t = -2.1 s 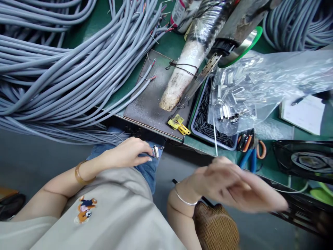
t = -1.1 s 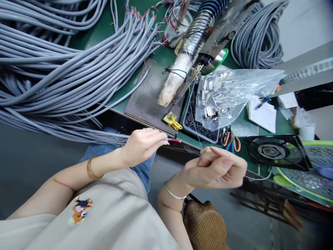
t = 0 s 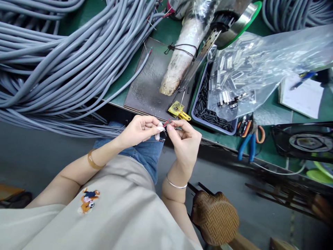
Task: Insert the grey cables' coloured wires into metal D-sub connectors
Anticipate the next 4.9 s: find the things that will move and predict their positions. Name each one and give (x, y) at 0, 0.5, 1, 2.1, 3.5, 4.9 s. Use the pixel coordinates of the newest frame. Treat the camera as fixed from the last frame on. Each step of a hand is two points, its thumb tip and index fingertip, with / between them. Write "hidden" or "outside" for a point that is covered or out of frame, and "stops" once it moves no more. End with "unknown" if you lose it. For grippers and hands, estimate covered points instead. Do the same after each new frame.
thin solder wire: (182, 101) (182, 105) (186, 101) hidden (181, 102) (180, 125)
left hand: (172, 134)/(162, 130) (173, 133)/(161, 131) (168, 124)/(157, 126) (167, 126)/(159, 127) (168, 129)/(160, 127) (172, 135)/(162, 134)
right hand: (168, 126)/(166, 126) (168, 125)/(167, 129) (168, 126)/(165, 130) (180, 124)/(175, 126) (165, 125)/(164, 125) (196, 123)/(191, 135)

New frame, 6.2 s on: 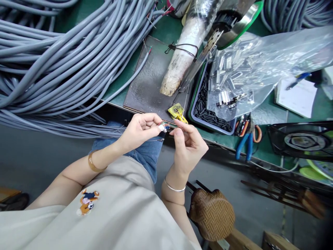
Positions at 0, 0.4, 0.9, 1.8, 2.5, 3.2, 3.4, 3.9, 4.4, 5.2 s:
grey cable with coloured wire ends: (158, 127) (152, 130) (151, 131) (172, 150) (153, 122) (168, 128) (162, 126) (160, 123) (161, 113) (162, 106)
metal D-sub connector: hidden hidden hidden hidden (223, 99) (185, 126) (173, 125) (173, 122) (176, 114) (178, 107)
left hand: (167, 129)/(160, 131) (166, 132)/(163, 134) (166, 132)/(160, 131) (167, 149)/(179, 155) (161, 120)/(152, 118) (177, 131)/(169, 130) (175, 131)/(168, 129) (172, 126)/(165, 125) (173, 116)/(162, 117) (174, 109)/(165, 110)
right hand: (175, 128)/(172, 121) (169, 127)/(167, 122) (170, 127)/(167, 133) unknown

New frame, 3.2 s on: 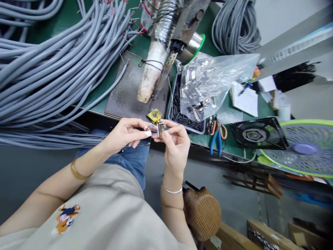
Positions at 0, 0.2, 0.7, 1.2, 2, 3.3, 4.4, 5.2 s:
grey cable with coloured wire ends: (146, 131) (141, 130) (139, 128) (139, 119) (139, 112) (138, 113) (137, 115) (135, 118)
metal D-sub connector: (161, 129) (151, 129) (151, 126) (153, 118) (154, 113) (151, 114) (151, 113) (150, 116)
thin solder wire: hidden hidden hidden hidden (167, 96) (166, 97) (166, 99) (171, 104)
left hand: (153, 134)/(147, 133) (151, 133)/(147, 132) (148, 129)/(143, 129) (149, 120)/(141, 122) (150, 114)/(142, 115) (147, 115)/(141, 115) (147, 115)/(141, 115) (146, 120)/(139, 120)
right hand: (164, 130)/(166, 133) (151, 130)/(155, 134) (152, 132)/(154, 135) (156, 125)/(156, 128) (154, 118)/(154, 121) (150, 121)/(151, 123) (150, 117)/(152, 122) (170, 129)/(173, 125)

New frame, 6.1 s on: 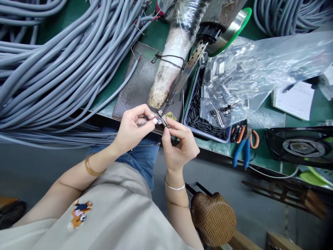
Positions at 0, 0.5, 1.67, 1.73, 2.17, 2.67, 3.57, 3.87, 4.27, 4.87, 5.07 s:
grey cable with coloured wire ends: (147, 122) (147, 119) (147, 121) (146, 121) (143, 129) (140, 136) (141, 142) (143, 142) (144, 142) (145, 146) (145, 146)
metal D-sub connector: (162, 119) (163, 119) (163, 118) (161, 118) (163, 123) (153, 143) (154, 153) stops
thin solder wire: (183, 103) (182, 102) (180, 104) (182, 102) (185, 107) (199, 139) (169, 117) (169, 115) (171, 114) stops
left hand: (159, 123)/(151, 123) (159, 121)/(151, 121) (157, 120)/(152, 120) (156, 121)/(152, 121) (156, 130)/(155, 122) (149, 140)/(148, 137) (149, 148)/(151, 148) (150, 150)/(152, 151) (150, 149)/(152, 149) (150, 152)/(153, 149) (151, 152)/(153, 151)
right hand: (164, 130)/(165, 132) (163, 128)/(164, 130) (161, 127)/(161, 127) (160, 128)/(160, 129) (163, 132)/(165, 135) (184, 167)/(175, 167) (156, 140)/(155, 142) (156, 141)/(154, 140) (156, 142)/(154, 142) (157, 146)/(155, 145) (156, 144)/(154, 145)

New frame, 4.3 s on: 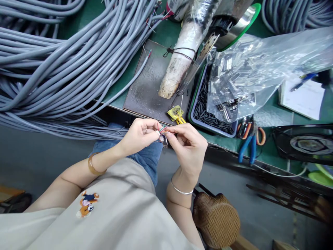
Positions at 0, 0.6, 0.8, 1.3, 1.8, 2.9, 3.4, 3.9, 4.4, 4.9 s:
grey cable with coloured wire ends: (155, 131) (156, 134) (156, 134) (150, 132) (154, 130) (158, 115) (157, 111) stops
metal D-sub connector: (165, 140) (166, 141) (165, 141) (164, 138) (163, 134) (170, 112) (172, 108) (171, 109) (171, 107) (173, 106)
left hand: (160, 137)/(162, 137) (161, 139)/(163, 137) (162, 140)/(163, 139) (165, 136)/(164, 128) (171, 135)/(158, 130) (168, 118)/(159, 118) (169, 111)/(162, 111) (167, 112)/(160, 112) (169, 110)/(160, 111) (170, 108)/(163, 109)
right hand: (166, 131)/(164, 131) (166, 135)/(165, 134) (166, 134)/(163, 134) (167, 133)/(164, 135) (164, 136)/(161, 131) (172, 125)/(172, 128) (174, 118)/(175, 120) (172, 119)/(174, 121) (173, 117)/(173, 119) (173, 115)/(174, 115)

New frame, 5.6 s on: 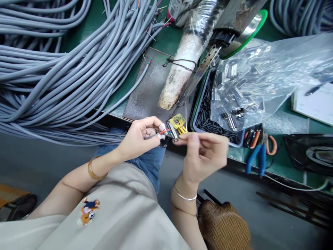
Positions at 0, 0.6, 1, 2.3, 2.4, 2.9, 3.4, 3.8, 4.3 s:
grey cable with coloured wire ends: (153, 136) (153, 142) (152, 144) (148, 148) (148, 147) (135, 145) (152, 135) (158, 127) (157, 123)
metal D-sub connector: (172, 131) (169, 136) (168, 138) (168, 138) (169, 138) (153, 143) (166, 131) (170, 123) (172, 119)
thin solder wire: (186, 117) hidden hidden hidden hidden (187, 124) hidden hidden hidden
left hand: (163, 141)/(163, 134) (161, 149)/(162, 143) (159, 152)/(160, 147) (163, 151)/(161, 147) (163, 149)/(160, 147) (139, 143)/(137, 144) (164, 138)/(154, 136) (170, 128)/(162, 128) (170, 123)/(162, 123)
right hand: (190, 134)/(190, 135) (166, 141)/(163, 139) (164, 146)/(160, 143) (166, 145)/(165, 147) (167, 145)/(167, 149) (188, 155)/(196, 154) (171, 140)/(171, 142) (174, 135)/(174, 138) (176, 130)/(176, 132)

